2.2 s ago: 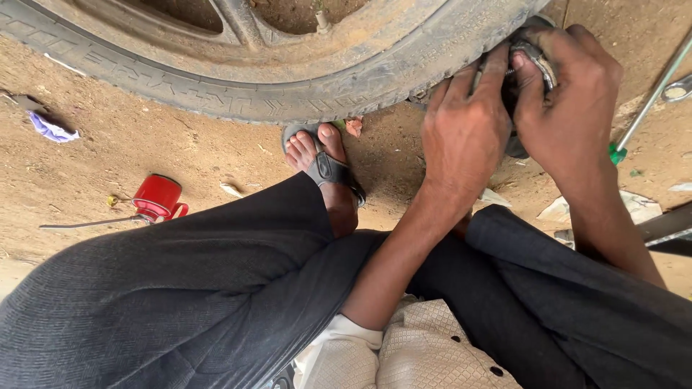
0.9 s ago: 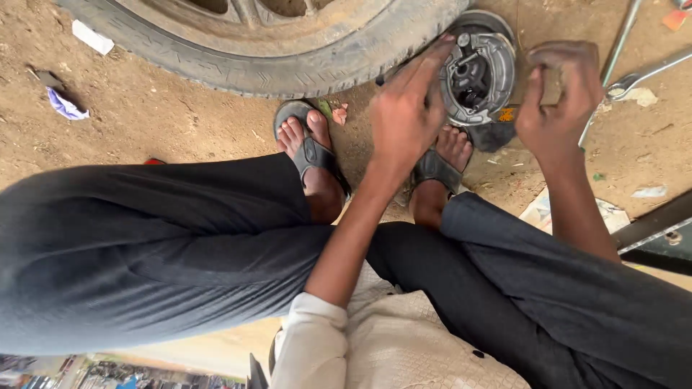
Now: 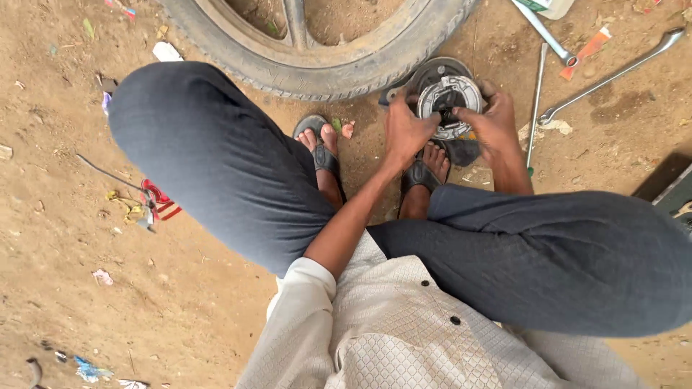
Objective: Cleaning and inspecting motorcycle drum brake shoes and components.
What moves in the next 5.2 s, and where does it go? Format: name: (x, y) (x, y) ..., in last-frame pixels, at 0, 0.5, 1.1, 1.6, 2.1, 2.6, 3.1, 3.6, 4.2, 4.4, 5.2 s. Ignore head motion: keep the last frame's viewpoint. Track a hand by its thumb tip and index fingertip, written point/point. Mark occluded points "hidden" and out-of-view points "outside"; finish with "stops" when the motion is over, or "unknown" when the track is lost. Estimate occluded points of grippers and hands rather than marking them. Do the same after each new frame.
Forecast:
pair of grey brake shoes with springs: (450, 106) (488, 28) outside outside (492, 83) (515, 131) (521, 123) (506, 129) (498, 121) (494, 111) (506, 131)
left hand: (434, 117)/(416, 91) (473, 8)/outside outside outside (502, 79)/(532, 40) (514, 133)/(539, 109) (510, 116)/(525, 86) (504, 131)/(519, 99) (501, 103)/(498, 105) (489, 93)/(490, 99) (505, 107)/(515, 97)
right hand: (451, 115)/(459, 90) (496, 44)/outside outside outside (541, 124)/(520, 116) (547, 139)/(525, 113) (532, 138)/(534, 105) (511, 147)/(521, 114) (528, 120)/(511, 113) (537, 120)/(512, 110) (512, 142)/(511, 131)

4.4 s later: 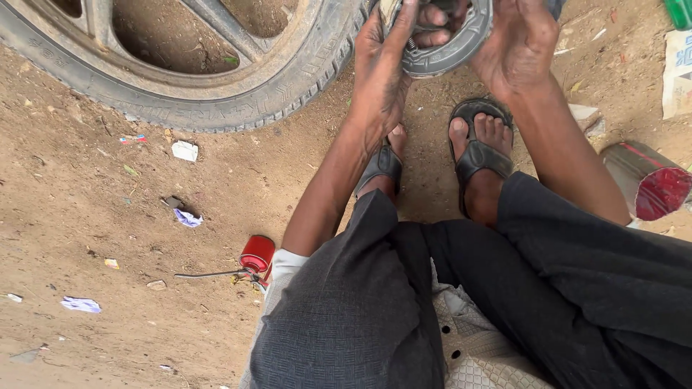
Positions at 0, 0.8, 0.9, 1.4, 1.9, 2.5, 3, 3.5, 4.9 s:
pair of grey brake shoes with springs: (441, 30) (474, 54) (469, 60) (466, 14) outside outside outside outside outside
left hand: (415, 12)/(431, 11) (437, 34)/outside (445, 38)/outside outside outside outside outside outside outside
right hand: (519, 1)/(472, 7) (500, 56)/(493, 36) (488, 45)/(488, 36) (557, 29)/(557, 27) outside outside outside outside outside

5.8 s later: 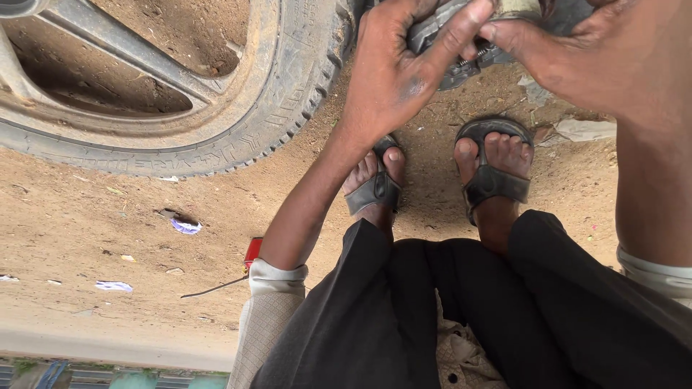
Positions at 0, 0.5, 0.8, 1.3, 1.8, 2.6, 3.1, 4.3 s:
pair of grey brake shoes with springs: (476, 30) (470, 43) (452, 41) (457, 29) (480, 46) (488, 42) (485, 40) (498, 45)
left hand: (474, 24)/(482, 6) (411, 21)/(453, 25) (413, 24)/(458, 21) (456, 35)/(451, 22) (462, 17)/(440, 16) (459, 18)/outside (465, 14)/(448, 4) (460, 25)/(447, 6)
right hand: (511, 38)/(528, 20) (486, 59)/(511, 36) (458, 59)/(476, 45) (468, 48)/(474, 33) (517, 53)/(519, 43) (509, 35)/(509, 33) (498, 64)/(509, 56) (489, 77)/(522, 49)

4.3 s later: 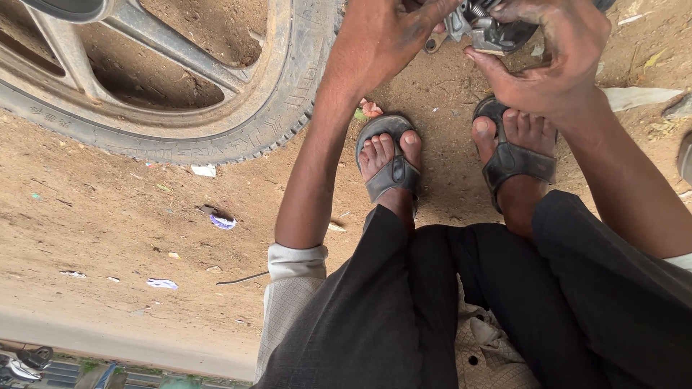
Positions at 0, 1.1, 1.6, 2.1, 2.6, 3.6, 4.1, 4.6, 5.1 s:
pair of grey brake shoes with springs: (487, 24) (473, 23) (468, 26) (479, 27) (472, 29) (479, 21) (488, 12) (477, 38) (492, 52)
left hand: (449, 9)/outside (455, 7)/outside (451, 9)/outside (457, 10)/outside (457, 9)/outside outside outside (466, 93)/(438, 61) (475, 81)/(464, 53)
right hand: (481, 55)/(507, 23) (475, 47)/(484, 25) (497, 22)/(499, 11) (491, 22)/(488, 13) (496, 18)/(487, 8) (512, 3)/outside outside (476, 57)/(472, 14) (491, 47)/(494, 18)

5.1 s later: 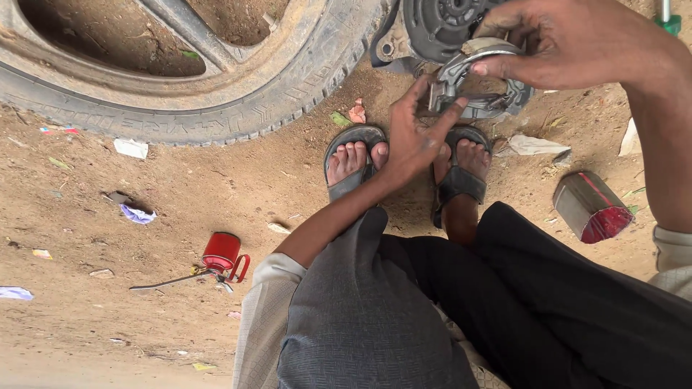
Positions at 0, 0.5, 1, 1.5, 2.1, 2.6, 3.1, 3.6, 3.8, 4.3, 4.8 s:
pair of grey brake shoes with springs: (480, 80) (491, 69) (484, 51) (470, 104) (485, 77) (477, 53) (473, 46) (454, 53) (458, 53) (466, 62) (461, 42)
left hand: (462, 102)/(453, 76) (469, 78)/(452, 64) (466, 62)/(445, 44) (451, 112)/(443, 77) (478, 64)/(460, 37) (466, 34)/(462, 1) (455, 24)/outside (435, 27)/(437, 4) (442, 28)/outside (453, 39)/(453, 7) (447, 26)/(437, 2)
right hand: (484, 75)/(485, 51) (488, 40)/(498, 24) (496, 44)/(515, 7) (478, 107)/(491, 81) (507, 54)/(504, 56) (493, 29)/(492, 27) (484, 19)/(491, 27) (479, 22)/(475, 11) (462, 6)/(474, 13) (465, 27)/(469, 32) (462, 11)/(467, 9)

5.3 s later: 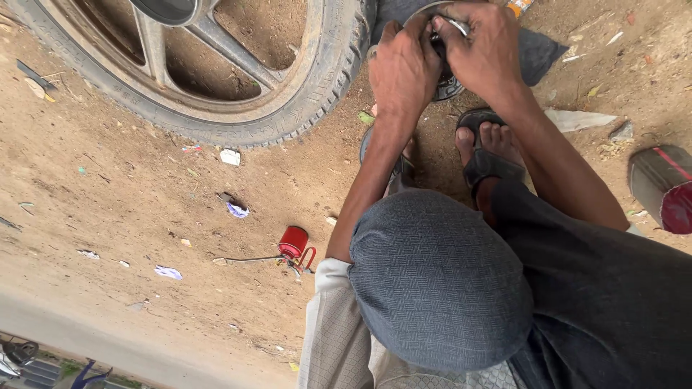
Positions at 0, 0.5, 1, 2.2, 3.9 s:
pair of grey brake shoes with springs: (446, 52) (448, 40) (452, 39) (449, 59) hidden
left hand: (426, 28)/(424, 15) (435, 33)/(426, 7) (440, 35)/(433, 4) (431, 37)/(430, 15) (428, 54)/(424, 38)
right hand: (445, 28)/(443, 21) (453, 20)/(455, 4) (453, 24)/(454, 10) (452, 23)/(449, 11) (460, 41)/(473, 45)

